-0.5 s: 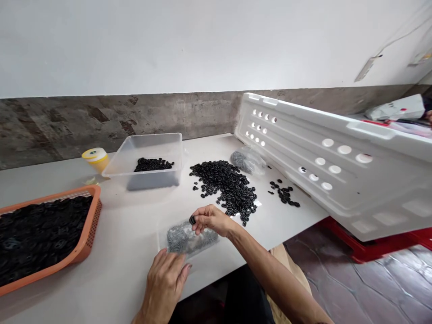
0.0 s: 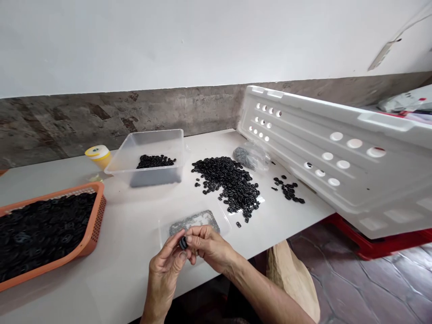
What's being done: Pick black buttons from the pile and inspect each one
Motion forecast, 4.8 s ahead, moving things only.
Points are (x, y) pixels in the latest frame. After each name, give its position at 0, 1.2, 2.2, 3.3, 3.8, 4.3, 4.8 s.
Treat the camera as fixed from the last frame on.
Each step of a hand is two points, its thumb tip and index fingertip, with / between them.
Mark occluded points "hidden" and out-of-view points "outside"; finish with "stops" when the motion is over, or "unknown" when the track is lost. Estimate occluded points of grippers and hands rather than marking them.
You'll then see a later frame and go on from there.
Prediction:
small black button: hidden hidden (238, 223) (205, 228) (198, 238) (194, 240) (188, 241)
left hand: (186, 250)/(182, 231) (52, 233)/(50, 225) (178, 231)/(179, 240) (188, 226)/(189, 227) (192, 238)/(190, 235) (191, 243)/(190, 242) (186, 239)/(184, 240)
right hand: (190, 236)/(185, 245) (236, 222)/(234, 221) (244, 225)/(237, 222) (209, 231)/(199, 228) (199, 236)/(194, 232) (197, 242)/(191, 237) (188, 245)/(188, 244)

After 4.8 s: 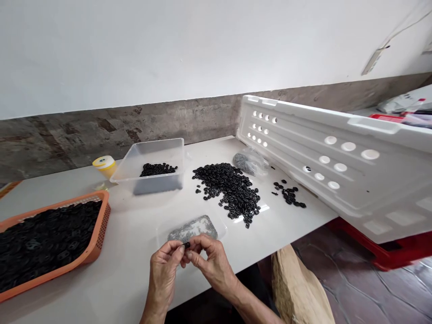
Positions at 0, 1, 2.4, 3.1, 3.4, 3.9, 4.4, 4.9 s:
left hand: (185, 244)/(184, 246) (185, 245)/(183, 242) (179, 248)/(178, 249) (179, 249)/(180, 249) (180, 247)/(180, 249) (177, 249)/(179, 253) (180, 250)/(182, 256) (177, 247)/(182, 244)
right hand: (187, 250)/(187, 249) (194, 246)/(191, 245) (186, 247)/(186, 253) (185, 247)/(185, 253) (185, 247)/(184, 253) (183, 248)/(183, 255) (183, 250)/(183, 257) (187, 243)/(183, 247)

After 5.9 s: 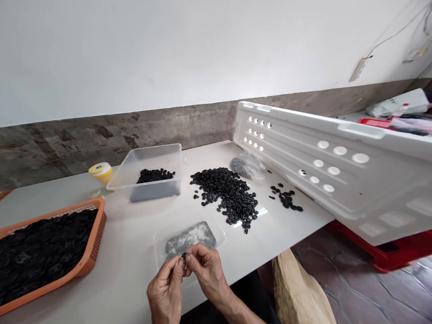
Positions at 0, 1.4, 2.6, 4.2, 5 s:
small black button: (184, 257) (248, 239) (168, 268) (180, 293) (184, 320)
right hand: (186, 254)/(185, 262) (251, 236)/(246, 244) (166, 268)/(173, 264) (173, 295)/(184, 294) outside/(189, 315)

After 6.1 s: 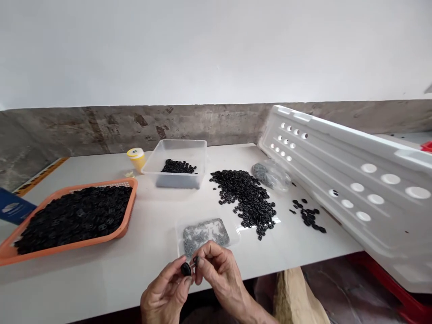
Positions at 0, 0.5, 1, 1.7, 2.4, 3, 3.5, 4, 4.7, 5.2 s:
small black button: (195, 261) (203, 255) (202, 256) hidden hidden hidden hidden hidden hidden hidden
large black button: (186, 269) (195, 262) (198, 259) (201, 254) (205, 255) (207, 264) (210, 263) (210, 267) (214, 273) (215, 275)
left hand: (193, 273)/(183, 259) (200, 265)/(191, 254) (205, 263)/(195, 251) (205, 258)/(199, 245) (203, 262)/(207, 240) (204, 266)/(203, 244) (207, 274)/(209, 254) (211, 278)/(210, 256) (212, 288)/(217, 262) (212, 289)/(218, 263)
right hand: (199, 256)/(199, 268) (207, 250)/(206, 262) (203, 252)/(205, 264) (206, 247)/(207, 259) (210, 250)/(206, 263) (209, 269)/(203, 260) (213, 269)/(207, 256) (215, 270)/(207, 261) (218, 283)/(213, 269) (218, 281)/(216, 271)

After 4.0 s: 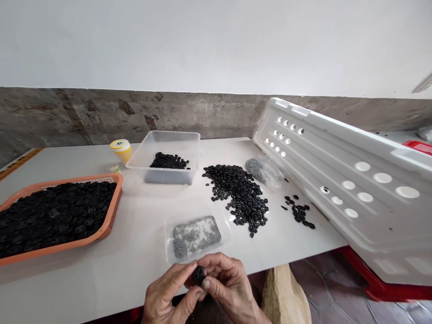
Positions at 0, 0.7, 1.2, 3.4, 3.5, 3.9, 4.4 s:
large black button: (198, 275) (203, 282) (204, 284) hidden hidden hidden hidden
small black button: hidden hidden hidden (227, 210) (225, 216) (216, 232) (200, 232)
left hand: (199, 288)/(198, 264) (199, 298)/(206, 271) (199, 297)/(207, 272) (184, 237)/(191, 243) (185, 237)/(191, 244) (194, 233)/(195, 240) (195, 233)/(192, 234)
right hand: (203, 280)/(196, 268) (206, 294)/(201, 278) (207, 290)/(205, 280) (228, 206)/(224, 206) (226, 211)/(220, 211) (217, 232)/(211, 226) (208, 234)/(198, 230)

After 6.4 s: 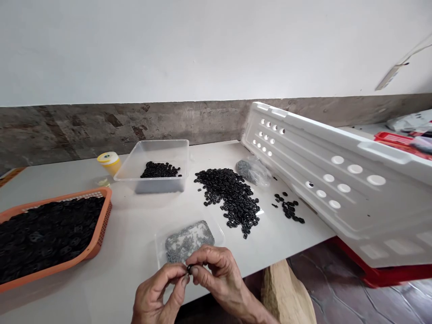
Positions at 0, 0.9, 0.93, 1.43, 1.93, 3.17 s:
small black button: (189, 269) (190, 272) (190, 272) (190, 275) (192, 266) (241, 257)
left hand: (190, 277)/(188, 278) (187, 279)/(189, 277) (187, 279)/(189, 277) (189, 279)/(190, 275) (188, 272)/(189, 266) unknown
right hand: (190, 269)/(183, 269) (191, 272)/(184, 269) (191, 272)/(184, 269) (193, 277)/(184, 271) (194, 267)/(188, 262) (244, 254)/(235, 251)

